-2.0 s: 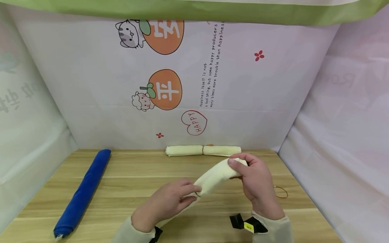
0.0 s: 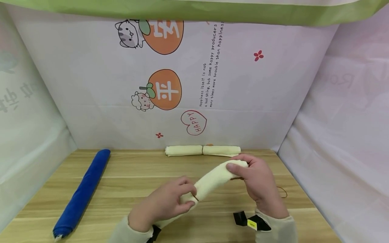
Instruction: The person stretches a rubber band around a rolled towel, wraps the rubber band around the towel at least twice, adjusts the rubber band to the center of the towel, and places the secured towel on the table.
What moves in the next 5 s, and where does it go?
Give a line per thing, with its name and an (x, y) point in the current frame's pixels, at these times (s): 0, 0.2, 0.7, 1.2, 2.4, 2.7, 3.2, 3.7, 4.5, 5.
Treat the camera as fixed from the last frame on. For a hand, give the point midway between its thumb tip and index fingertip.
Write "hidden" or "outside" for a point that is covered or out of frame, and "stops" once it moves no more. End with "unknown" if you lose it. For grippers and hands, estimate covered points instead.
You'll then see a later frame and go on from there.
pale yellow rolled towel: (197, 193) (197, 193) (194, 189) (189, 186) (194, 190) (191, 188) (194, 190) (193, 185) (188, 190) (196, 194)
brown rubber band: (195, 198) (193, 202) (190, 192) (185, 187) (191, 194) (188, 192) (192, 193) (189, 192) (186, 191) (194, 197)
left hand: (198, 201) (194, 205) (198, 192) (192, 187) (199, 196) (193, 190) (192, 194) (197, 195) (190, 189) (196, 200)

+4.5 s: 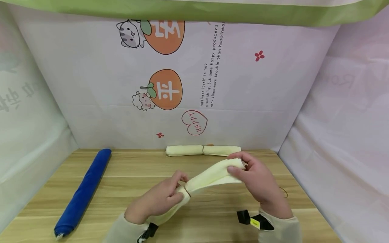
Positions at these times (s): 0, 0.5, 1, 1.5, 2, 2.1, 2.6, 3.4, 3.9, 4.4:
pale yellow rolled towel: (189, 190) (197, 194) (193, 193) (193, 193) (202, 170) (203, 168) (205, 163) (204, 157) stops
brown rubber band: (187, 191) (195, 197) (190, 197) (192, 193) (202, 170) (202, 168) (205, 163) (204, 157) stops
left hand: (190, 188) (197, 200) (192, 199) (186, 198) (169, 170) (169, 165) (174, 159) (180, 154) (191, 159) (192, 163)
right hand: (231, 164) (234, 162) (231, 164) (237, 164) (247, 161) (246, 161) (243, 160) (228, 156) (224, 158) (224, 161)

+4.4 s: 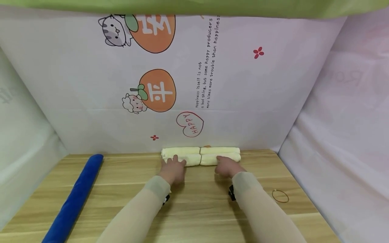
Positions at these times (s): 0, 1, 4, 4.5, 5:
blue rolled towel: (75, 200) (75, 200) (85, 206) (85, 205) (101, 201)
left hand: (188, 167) (188, 169) (125, 189) (133, 186) (143, 189)

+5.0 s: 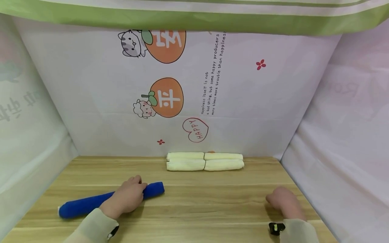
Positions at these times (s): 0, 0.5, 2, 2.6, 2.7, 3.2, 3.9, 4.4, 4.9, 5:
blue rolled towel: (109, 200) (109, 200) (113, 199) (113, 200) (113, 200) (121, 199) (149, 200) (155, 206) stops
brown rubber band: hidden (261, 179) (233, 179) (232, 181) (232, 181) (227, 182) (197, 193) (191, 198) stops
left hand: (149, 190) (151, 188) (156, 191) (157, 192) (157, 192) (164, 191) (187, 194) (191, 199) stops

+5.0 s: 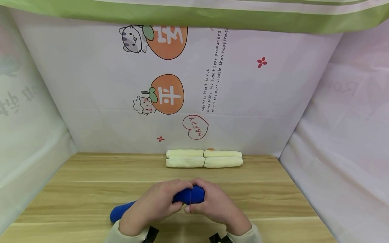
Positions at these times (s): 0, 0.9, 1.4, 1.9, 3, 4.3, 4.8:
blue rolled towel: (157, 202) (162, 194) (161, 192) (161, 193) (165, 197) (168, 198) (160, 198)
brown rubber band: (191, 197) (187, 191) (188, 181) (165, 198) (184, 186) hidden (186, 187)
left hand: (193, 196) (183, 178) (176, 171) (176, 170) (179, 172) (197, 196) (190, 185)
right hand: (188, 198) (195, 193) (202, 202) (171, 224) (191, 180) (198, 197) (196, 189)

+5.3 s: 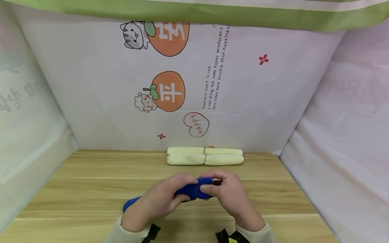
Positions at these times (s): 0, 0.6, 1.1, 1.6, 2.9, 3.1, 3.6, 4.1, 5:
blue rolled towel: (167, 196) (169, 204) (170, 212) (167, 212) (166, 204) (166, 205) (171, 201) (170, 196) (169, 198)
right hand: (202, 183) (201, 189) (203, 187) (203, 187) (205, 182) (206, 182) (211, 178) (204, 178) (207, 181)

